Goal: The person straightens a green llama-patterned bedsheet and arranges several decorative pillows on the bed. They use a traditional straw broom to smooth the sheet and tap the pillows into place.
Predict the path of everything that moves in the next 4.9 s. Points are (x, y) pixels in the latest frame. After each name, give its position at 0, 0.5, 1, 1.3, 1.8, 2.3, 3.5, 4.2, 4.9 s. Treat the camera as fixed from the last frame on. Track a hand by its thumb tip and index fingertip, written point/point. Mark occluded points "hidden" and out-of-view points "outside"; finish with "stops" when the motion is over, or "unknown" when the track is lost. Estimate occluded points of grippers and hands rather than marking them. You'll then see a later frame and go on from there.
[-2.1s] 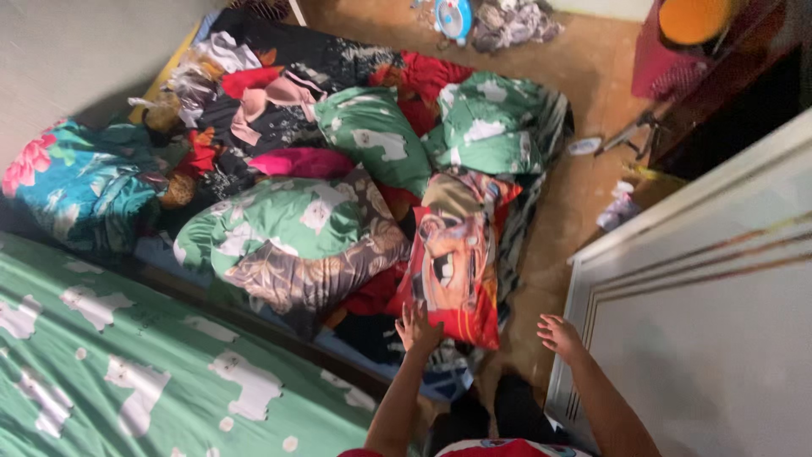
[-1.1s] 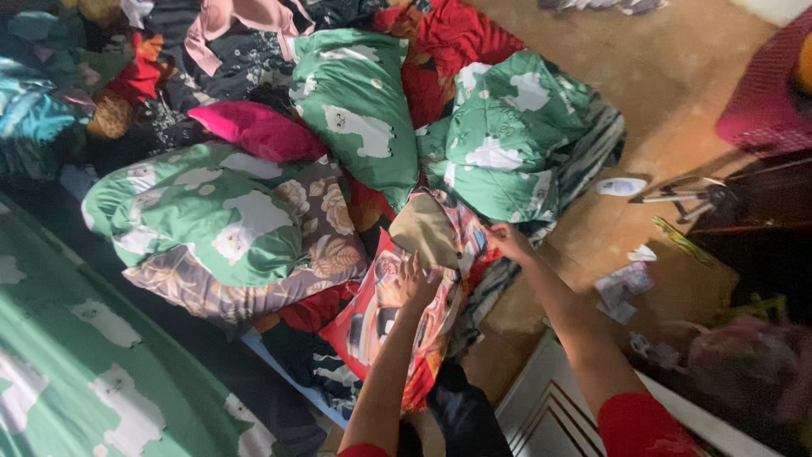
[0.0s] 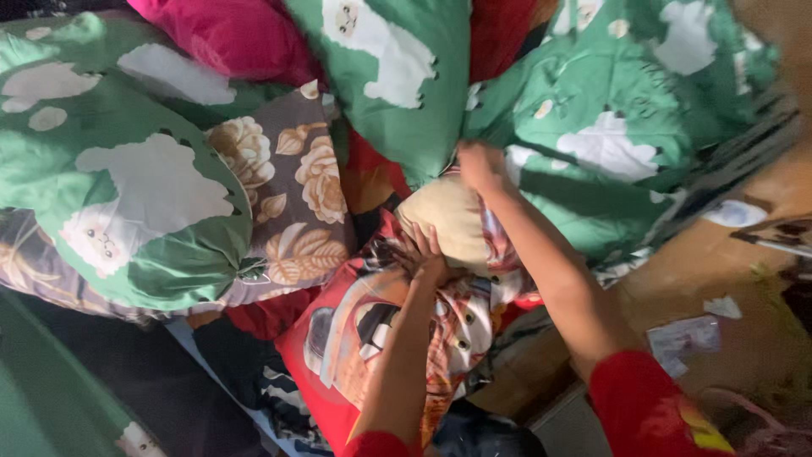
straw broom with yellow binding: hidden (343, 179) outside hidden outside outside outside outside outside
crumpled green llama blanket: (609, 121) (602, 155) (605, 159) (567, 212) (514, 202) stops
left hand: (470, 277)/(428, 228) (431, 243)/(350, 222) outside/(17, 151) unknown
right hand: (463, 156)/(466, 155) (438, 275)/(456, 278) (569, 417)/(610, 337) (411, 434)/(461, 330) outside outside outside outside outside

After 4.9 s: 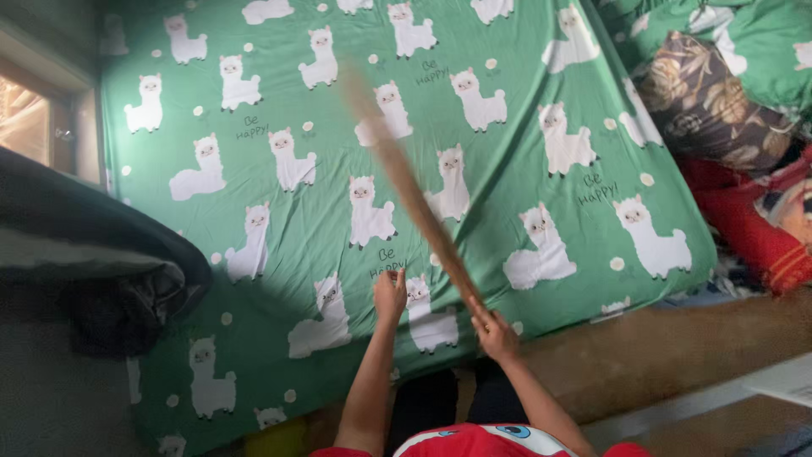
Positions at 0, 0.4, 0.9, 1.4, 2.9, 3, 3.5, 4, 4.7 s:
straw broom with yellow binding: (414, 203) (670, 341) (536, 242) (479, 170) (321, 374) (380, 402) (402, 136) (289, 56) (447, 65)
left hand: (401, 269)/(396, 274) (413, 313)/(399, 305) (421, 342)/(403, 320) (321, 301)/(323, 298) (191, 411)/(211, 399) (190, 392)/(210, 380) (230, 286)/(245, 297) (280, 262)/(297, 256) (289, 229)/(301, 230)
right hand: (473, 317)/(473, 296) (610, 405)/(626, 398) (538, 354)/(545, 350) (480, 300)/(494, 278) (395, 313)/(364, 322) (426, 296)/(406, 317) (504, 193)/(485, 152) (374, 193)/(378, 157) (471, 145)/(482, 120)

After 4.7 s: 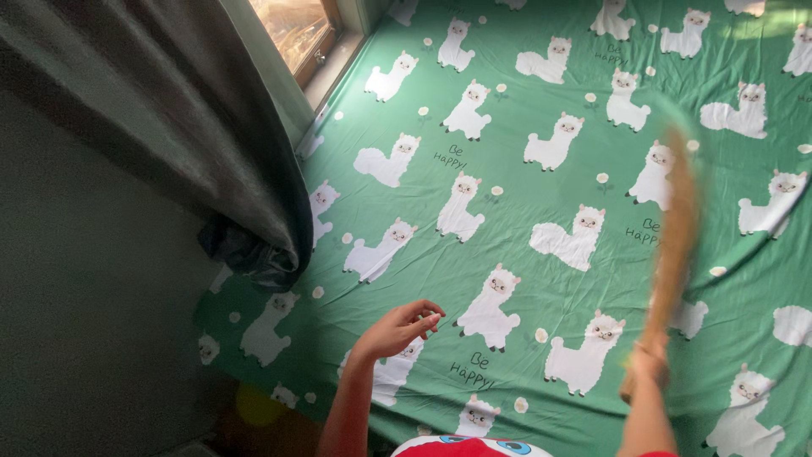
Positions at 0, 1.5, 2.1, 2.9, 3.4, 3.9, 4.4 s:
straw broom with yellow binding: (674, 248) (735, 117) (774, 117) (771, 103) (715, 183) (743, 324) outside
left hand: (435, 317)/(439, 317) (533, 240)/(522, 223) (525, 244)/(519, 226) (520, 245)/(514, 227) (523, 241)/(517, 223) (531, 281)/(528, 263) (442, 327)/(442, 308)
right hand: (633, 334)/(665, 322) (646, 189)/(692, 168) (719, 159)/(746, 148) (733, 156)/(746, 156) (717, 308)/(736, 290) (648, 432)/(676, 424) outside

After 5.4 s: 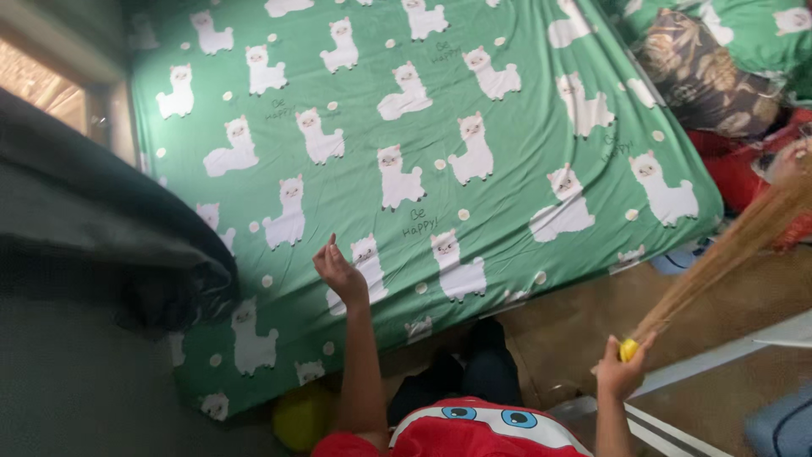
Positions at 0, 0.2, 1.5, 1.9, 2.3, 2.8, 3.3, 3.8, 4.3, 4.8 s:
straw broom with yellow binding: (723, 251) (599, 134) hidden outside outside outside outside outside outside outside
red Cars cartoon pillow: (784, 171) (784, 171) (784, 171) (784, 171) (784, 171) (784, 171) (784, 171) (784, 171) (778, 180) outside
left hand: (332, 249)/(335, 236) (315, 263)/(319, 250) (389, 187)/(407, 191) (563, 114)/(570, 128) (669, 116)/(671, 131) outside outside outside (764, 203)/(782, 188) outside
right hand: (610, 331)/(659, 326) (546, 289)/(579, 270) unknown

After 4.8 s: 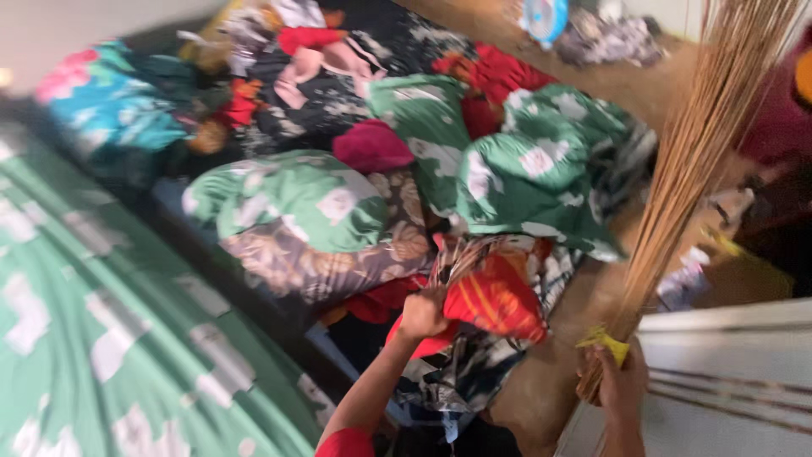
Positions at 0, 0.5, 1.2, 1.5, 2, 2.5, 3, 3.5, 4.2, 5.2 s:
straw broom with yellow binding: (685, 171) (639, 250) outside (75, 365) (72, 373) (5, 436) (109, 455) (243, 455) outside outside
red Cars cartoon pillow: (476, 292) (211, 346) (169, 452) (168, 445) (172, 439) outside outside (68, 422) (193, 412) outside
left hand: (451, 313)/(446, 289) (93, 427)/(65, 435) outside outside outside outside outside outside outside outside
right hand: (600, 344)/(606, 336) (604, 292)/(570, 243) outside (284, 383)/(291, 355) (318, 425)/(324, 408) (330, 444)/(335, 415) (363, 453)/(373, 435) (367, 377)/(364, 355) outside/(342, 456) outside/(350, 453)

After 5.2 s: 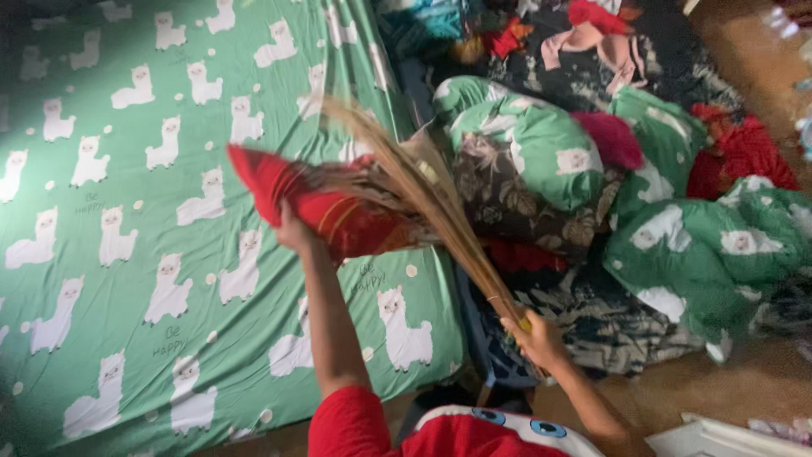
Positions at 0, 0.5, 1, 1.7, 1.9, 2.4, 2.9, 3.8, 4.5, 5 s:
straw broom with yellow binding: (438, 216) (465, 258) (690, 90) (680, 128) (680, 128) hidden hidden hidden hidden hidden
red Cars cartoon pillow: (349, 203) (346, 229) (360, 225) (438, 129) (513, 102) outside outside (350, 123) (377, 35) outside
left hand: (286, 200)/(293, 202) (264, 247)/(275, 248) (285, 248)/(291, 246) (413, 133)/(398, 130) (445, 161)/(421, 146) (504, 78)/(486, 70) (423, 52)/(409, 51) (301, 159)/(327, 168) (318, 138)/(328, 130) (266, 88)/(278, 91)
right hand: (509, 321)/(516, 321) (489, 341)/(501, 351) (602, 224)/(645, 199) (495, 118)/(514, 89) (572, 16)/outside outside unknown

